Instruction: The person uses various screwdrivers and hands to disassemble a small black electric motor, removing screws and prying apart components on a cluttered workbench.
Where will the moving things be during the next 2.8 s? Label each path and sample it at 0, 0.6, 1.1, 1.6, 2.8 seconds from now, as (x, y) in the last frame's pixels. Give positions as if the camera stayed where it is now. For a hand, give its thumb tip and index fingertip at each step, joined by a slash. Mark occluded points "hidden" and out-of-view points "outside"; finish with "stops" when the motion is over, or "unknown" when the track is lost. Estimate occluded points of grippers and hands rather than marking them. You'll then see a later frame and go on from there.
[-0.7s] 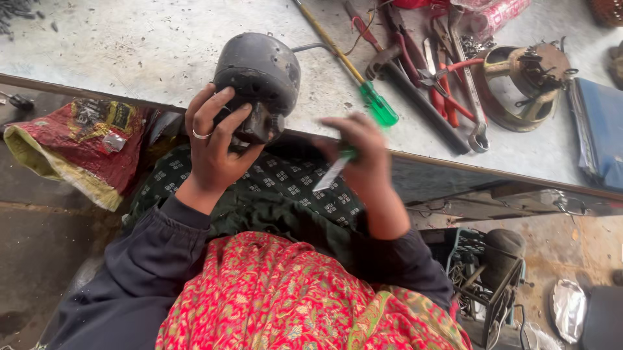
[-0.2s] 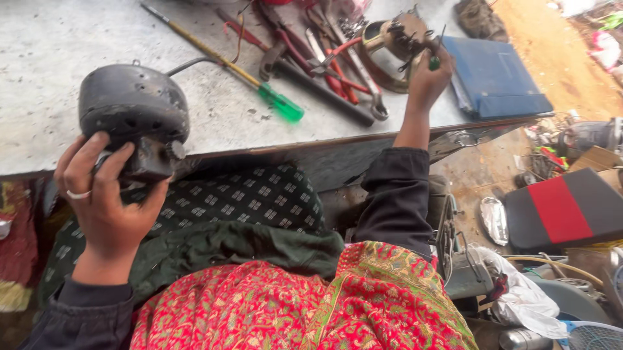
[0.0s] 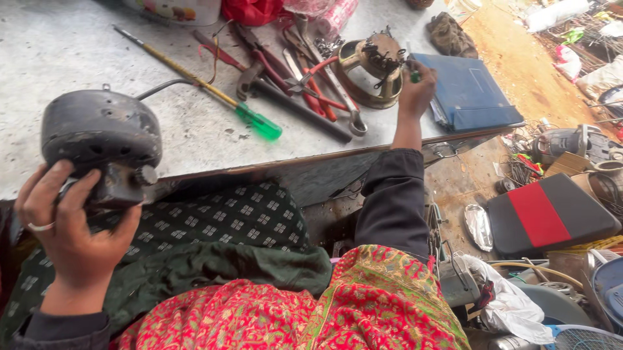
small black electric motor: (102, 144) (103, 159) (105, 159) (101, 165) (103, 158)
short green-handled screwdriver: (413, 70) (410, 59) (409, 61) (418, 58) (194, 191)
left hand: (132, 200)/(96, 182) (129, 215)/(85, 199) (125, 211)/(80, 193) (127, 212)/(80, 194) (151, 204)/(102, 187)
right hand: (407, 70)/(413, 63) (403, 56)/(408, 51) (402, 61)/(408, 56) (406, 59)/(408, 53) (164, 188)/(163, 168)

